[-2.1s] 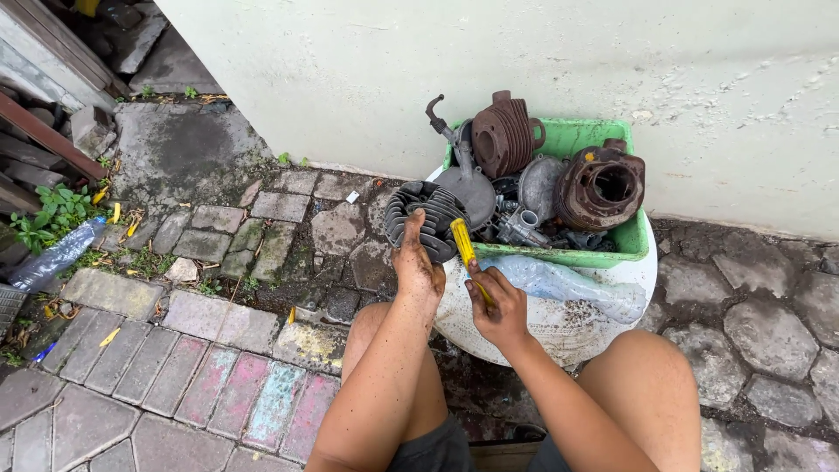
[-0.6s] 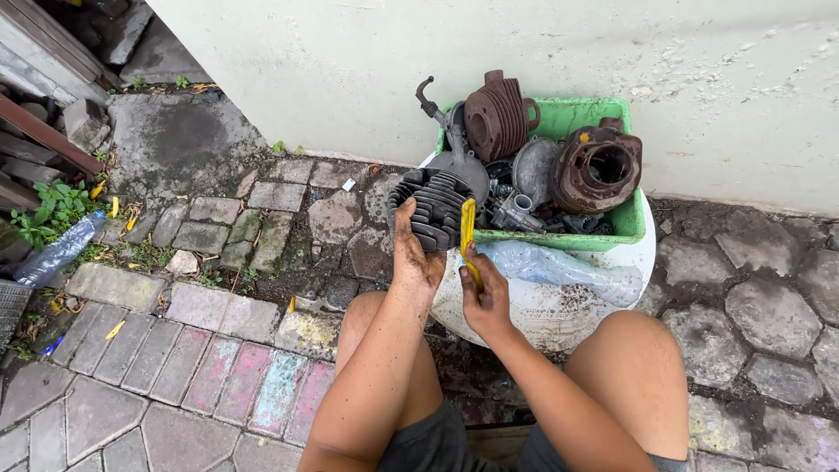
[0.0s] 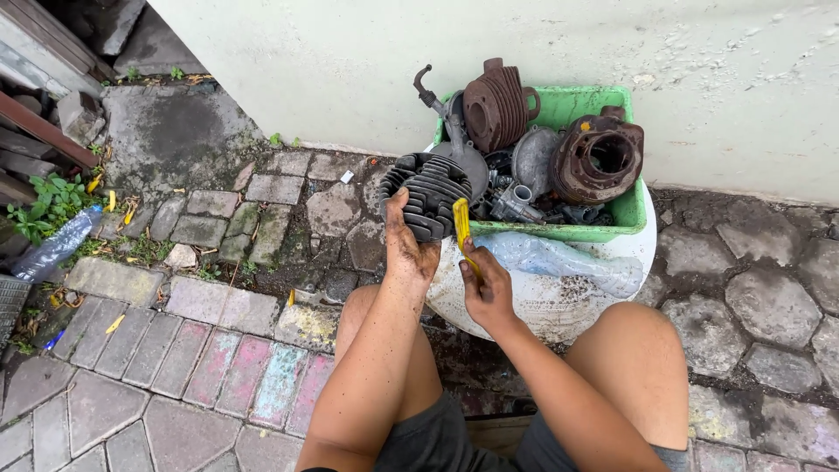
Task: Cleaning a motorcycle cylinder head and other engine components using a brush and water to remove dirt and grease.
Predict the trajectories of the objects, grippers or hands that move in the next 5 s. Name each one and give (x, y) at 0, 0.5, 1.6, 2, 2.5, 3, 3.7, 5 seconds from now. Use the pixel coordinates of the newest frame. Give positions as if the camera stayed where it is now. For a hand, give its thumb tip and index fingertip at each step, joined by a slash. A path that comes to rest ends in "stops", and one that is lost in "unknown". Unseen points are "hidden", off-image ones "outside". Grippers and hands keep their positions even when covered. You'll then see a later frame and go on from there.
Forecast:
yellow wire brush: (464, 241) (471, 237) (464, 232) (467, 222) (474, 244) (454, 231) (462, 234) (467, 245)
left hand: (411, 170)/(411, 195) (422, 182)/(425, 201) (412, 181)/(418, 196) (387, 174)/(401, 185) (427, 200)/(428, 198) (399, 198)/(416, 192) (390, 184)/(414, 183) (396, 197)/(396, 194)

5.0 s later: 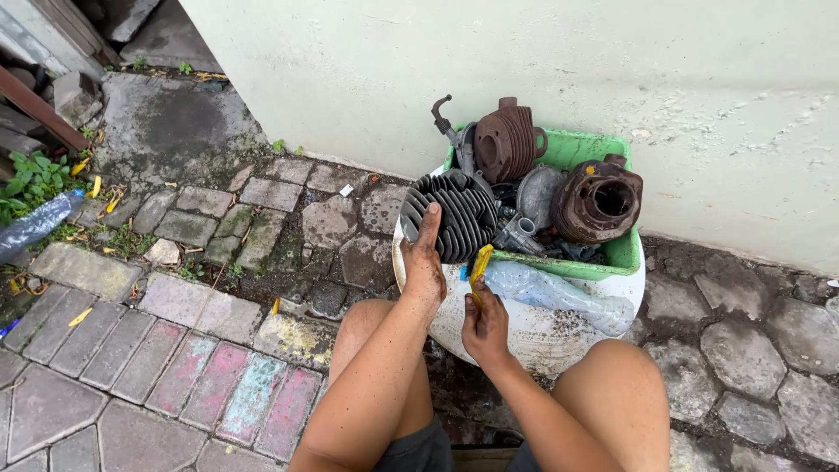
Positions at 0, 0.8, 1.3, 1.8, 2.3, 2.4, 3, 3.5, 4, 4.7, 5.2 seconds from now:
dark finned cylinder head: (450, 216) (454, 216) (451, 215) (448, 215) (468, 229) (470, 231) (449, 228) (438, 216) (429, 212) (427, 223) (413, 242)
yellow wire brush: (477, 273) (489, 260) (479, 265) (486, 253) (509, 246) (511, 240) (489, 242) (469, 220) (469, 228) (423, 232) (415, 255)
left hand: (421, 219)/(414, 216) (441, 209)/(407, 235) (443, 206)/(412, 225) (450, 205)/(440, 212) (489, 218)/(473, 237) (490, 216)/(475, 237) (467, 201)/(462, 221) (454, 199)/(446, 207) (441, 196)/(427, 201) (436, 219)/(429, 222) (397, 236)/(390, 251)
right hand: (470, 299)/(472, 282) (478, 289)/(482, 271) (472, 295)/(476, 276) (482, 285)/(482, 267) (519, 287)/(508, 266) (519, 277)/(508, 256) (496, 282)/(493, 256) (482, 260)/(479, 241) (474, 273)/(472, 251) (426, 277)/(420, 256) (424, 297)/(427, 267)

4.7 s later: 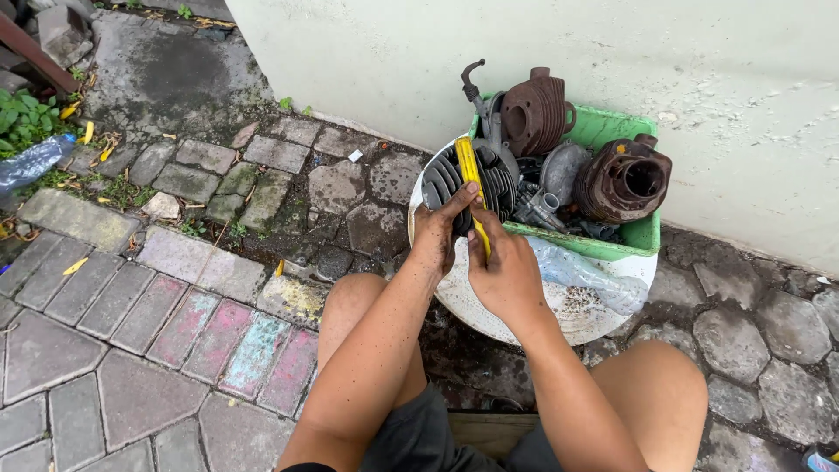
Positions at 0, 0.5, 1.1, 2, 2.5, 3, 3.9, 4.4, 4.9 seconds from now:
dark finned cylinder head: (469, 187) (452, 206) (458, 204) (465, 194) (455, 197) (435, 193) (457, 198) (521, 273) (513, 278)
yellow wire brush: (473, 194) (461, 219) (447, 211) (451, 221) (441, 226) (424, 220) (453, 212) (548, 225) (506, 296)
left hand: (481, 183)/(469, 187) (441, 198)/(424, 215) (443, 190)/(422, 207) (462, 207)/(434, 208) (450, 211)/(439, 208) (432, 207)/(420, 209) (470, 214)/(450, 222) (508, 241)/(510, 267) (488, 242)/(502, 278)
right hand: (475, 241)/(467, 219) (470, 261)/(473, 231) (439, 271)/(436, 233) (400, 389)/(401, 384) (392, 379)/(396, 383) (387, 393)/(395, 393) (469, 261)/(480, 218) (565, 277)/(564, 265) (531, 321)/(523, 303)

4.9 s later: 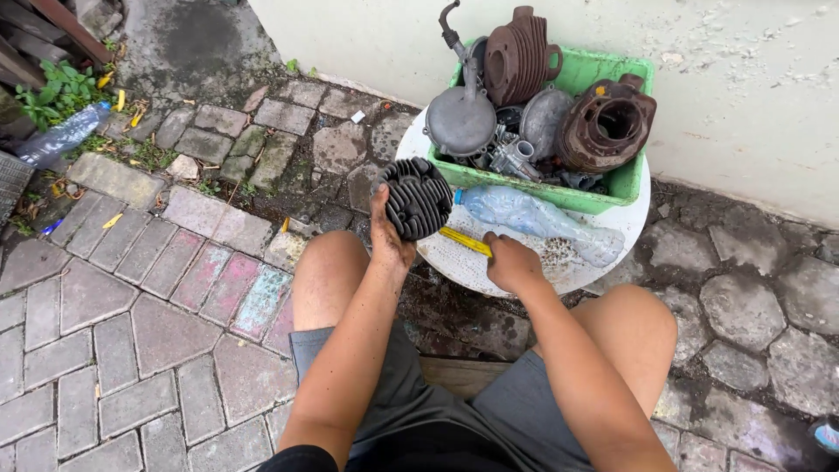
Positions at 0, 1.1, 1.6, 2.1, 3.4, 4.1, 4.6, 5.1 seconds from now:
dark finned cylinder head: (413, 198) (384, 203) (393, 211) (445, 233) (477, 229) stops
yellow wire brush: (472, 244) (497, 262) stops
dented whitish plastic bottle with blue cap: (539, 219) (534, 219) (591, 233) (647, 193) (656, 226) (637, 218) (631, 216) (612, 212)
left hand: (386, 162)/(402, 198) (364, 170)/(378, 197) (377, 176)/(392, 200) (428, 217)/(443, 222) (458, 217)/(459, 215) (455, 223)/(464, 229) stops
right hand: (490, 265)/(486, 250) (550, 198)/(555, 217) (622, 221)/(614, 231) (644, 191)/(671, 165) (685, 235)/(699, 219) (641, 215)/(661, 208) (650, 206)/(661, 206) (626, 197)/(643, 206)

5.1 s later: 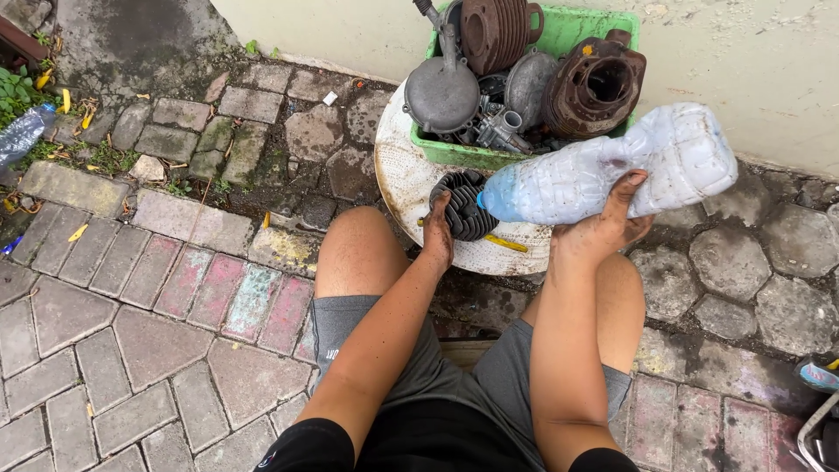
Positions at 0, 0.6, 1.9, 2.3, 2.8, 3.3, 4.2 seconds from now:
dented whitish plastic bottle with blue cap: (610, 173) (637, 180) (624, 177) (623, 174) (624, 171) (644, 180) (619, 173)
left hand: (445, 198)/(455, 208) (447, 192)/(446, 192) (441, 194)/(449, 202) stops
right hand: (633, 154)/(648, 163) (671, 196)/(688, 171) (662, 156)/(674, 146) (650, 155)/(670, 154) (654, 155)/(680, 158) (670, 162)/(690, 171) (638, 154)/(664, 161)

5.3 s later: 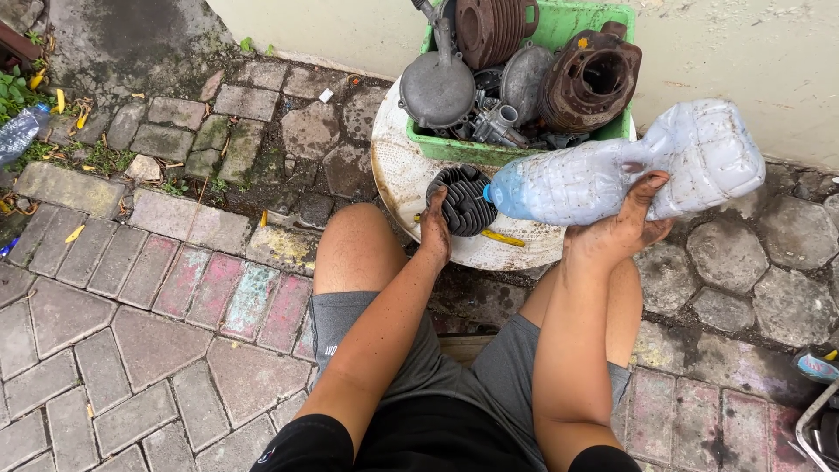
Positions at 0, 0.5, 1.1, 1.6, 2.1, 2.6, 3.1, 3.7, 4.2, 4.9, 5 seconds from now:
dented whitish plastic bottle with blue cap: (625, 173) (628, 174) (619, 175) (634, 178) (655, 181) (670, 169) (662, 162) (631, 160) (628, 158) (611, 156) (610, 157)
right hand: (659, 151)/(665, 164) (666, 153)/(665, 155) (660, 161)/(665, 156) (669, 185)/(690, 175) (686, 192)/(713, 190) (701, 195)/(719, 185) (697, 177)/(722, 171) (666, 176)/(680, 158) (668, 173)/(678, 146) (644, 126)/(663, 157) (644, 128)/(662, 160)

